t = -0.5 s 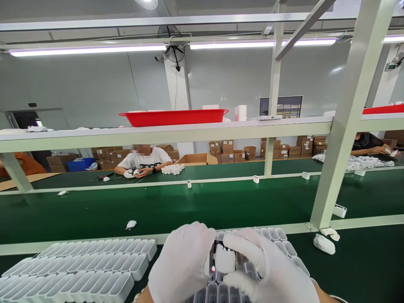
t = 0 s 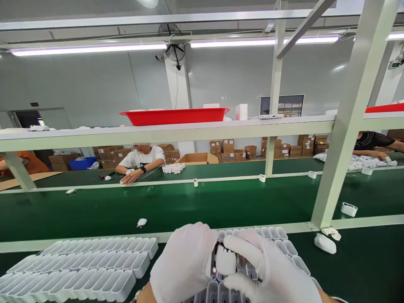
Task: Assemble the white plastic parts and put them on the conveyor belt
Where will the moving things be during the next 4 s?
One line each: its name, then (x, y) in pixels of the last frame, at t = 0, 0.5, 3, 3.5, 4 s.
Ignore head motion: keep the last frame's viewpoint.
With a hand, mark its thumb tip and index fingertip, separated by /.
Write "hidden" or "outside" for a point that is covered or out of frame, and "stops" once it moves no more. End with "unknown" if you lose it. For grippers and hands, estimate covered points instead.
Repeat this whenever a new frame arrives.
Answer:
white plastic case shell: (210, 262) (210, 263) (243, 279) (232, 268) (225, 243)
white plastic insert with circuit board: (225, 261) (225, 260) (225, 278) (220, 268) (218, 243)
right hand: (224, 278)/(219, 264) (224, 276)/(220, 265) (216, 276)/(210, 223) (214, 256)/(218, 252) (216, 267)/(213, 224)

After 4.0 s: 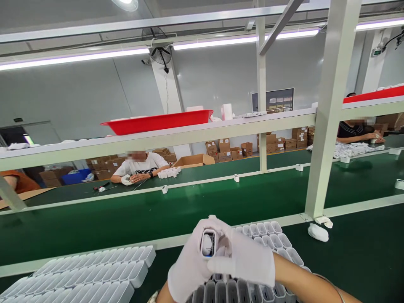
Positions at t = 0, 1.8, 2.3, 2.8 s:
white plastic case shell: (208, 244) (257, 207) stops
white plastic case shell: hidden (184, 223) (204, 245) (206, 255)
white plastic insert with circuit board: (213, 216) hidden (224, 244) (224, 253)
left hand: (224, 255)/(220, 232) (188, 223)/(185, 227) (195, 250)/(215, 226) (199, 259)/(218, 226)

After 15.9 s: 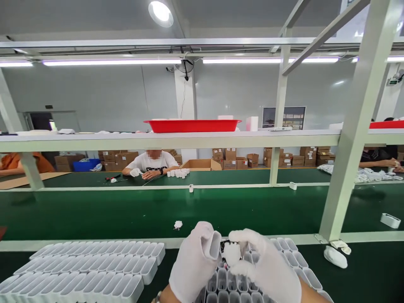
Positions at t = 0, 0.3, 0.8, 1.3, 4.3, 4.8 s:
white plastic case shell: (213, 246) (230, 259) (240, 257) (243, 263) hidden hidden
white plastic insert with circuit board: hidden (235, 265) (237, 271) (235, 276) hidden hidden
white plastic insert with circuit board: (178, 225) (178, 225) (178, 225) (178, 225) (178, 225) (214, 219)
left hand: (210, 247)/(211, 239) (218, 256)/(217, 249) (223, 247)/(218, 233) (225, 251)/(220, 241) unknown

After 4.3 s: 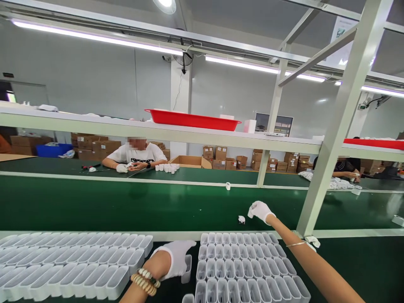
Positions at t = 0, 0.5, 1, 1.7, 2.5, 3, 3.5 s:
white plastic case shell: hidden hidden (203, 234) (217, 260) (230, 270) (241, 279) (240, 234)
white plastic insert with circuit board: (242, 219) (243, 215) (244, 210) (239, 257) (242, 275) (243, 277) hidden

